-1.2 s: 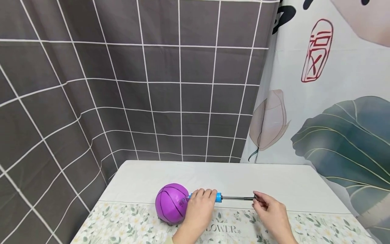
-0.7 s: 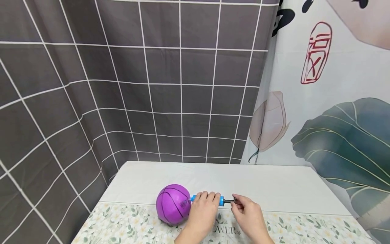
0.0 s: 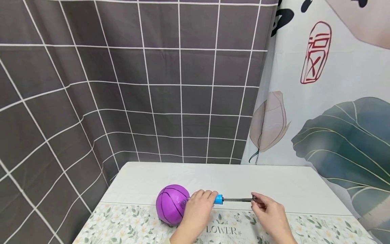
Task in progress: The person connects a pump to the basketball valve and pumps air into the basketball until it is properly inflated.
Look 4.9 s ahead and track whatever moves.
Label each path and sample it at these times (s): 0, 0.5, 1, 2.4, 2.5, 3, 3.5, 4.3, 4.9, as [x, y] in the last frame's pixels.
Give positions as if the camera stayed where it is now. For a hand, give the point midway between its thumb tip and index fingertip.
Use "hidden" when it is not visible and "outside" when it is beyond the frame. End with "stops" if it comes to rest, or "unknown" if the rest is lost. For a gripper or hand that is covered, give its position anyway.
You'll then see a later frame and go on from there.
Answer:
right hand: [256, 199] [255, 200] [235, 202] [241, 202] [238, 202] [243, 201] [260, 202] [235, 202] [260, 200]

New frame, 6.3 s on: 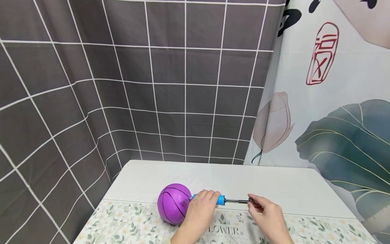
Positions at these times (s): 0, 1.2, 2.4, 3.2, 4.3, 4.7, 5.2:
right hand: [252, 201] [238, 203] [252, 200] [254, 202] [239, 204] [253, 204] [262, 203]

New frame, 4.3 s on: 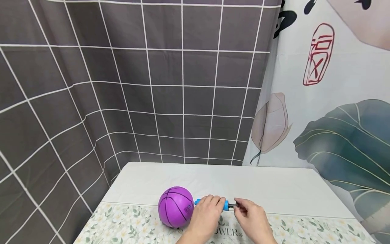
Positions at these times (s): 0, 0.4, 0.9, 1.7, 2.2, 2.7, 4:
left hand: [224, 206] [219, 203] [218, 201] [225, 209] [219, 204] stops
right hand: [238, 205] [251, 205] [261, 204] [238, 207] [259, 205] [256, 203] [260, 202]

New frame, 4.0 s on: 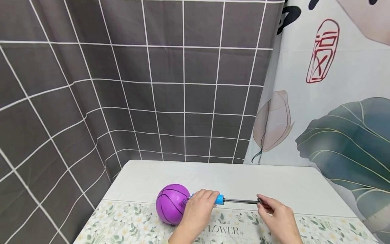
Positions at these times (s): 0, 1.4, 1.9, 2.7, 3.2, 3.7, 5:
left hand: [219, 200] [220, 200] [223, 203] [221, 201] [220, 201] [227, 205] [224, 205]
right hand: [261, 201] [263, 202] [247, 203] [258, 202] [259, 202] [240, 205] [248, 206]

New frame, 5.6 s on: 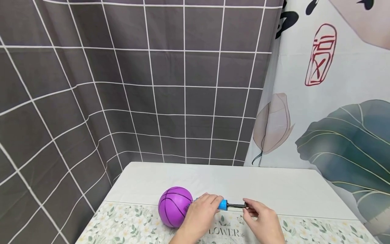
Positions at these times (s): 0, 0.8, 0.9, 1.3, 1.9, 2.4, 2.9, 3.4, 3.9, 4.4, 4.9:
left hand: [224, 206] [221, 202] [223, 204] [226, 208] [218, 203] [221, 206] [225, 210] [217, 203] [218, 203] [223, 208] [215, 202]
right hand: [247, 206] [254, 205] [249, 205] [239, 208] [261, 208] [249, 208] [238, 210] [258, 207] [253, 206] [237, 208] [255, 207]

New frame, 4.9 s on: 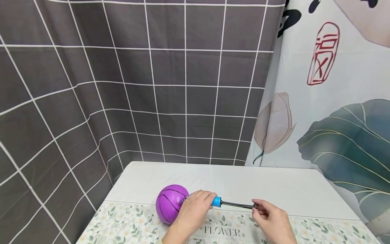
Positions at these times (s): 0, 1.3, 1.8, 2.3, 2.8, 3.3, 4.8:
left hand: [216, 202] [222, 207] [215, 202] [220, 206] [222, 209] [217, 203] [224, 206]
right hand: [257, 207] [245, 208] [258, 207] [247, 206] [242, 210] [261, 207] [239, 205]

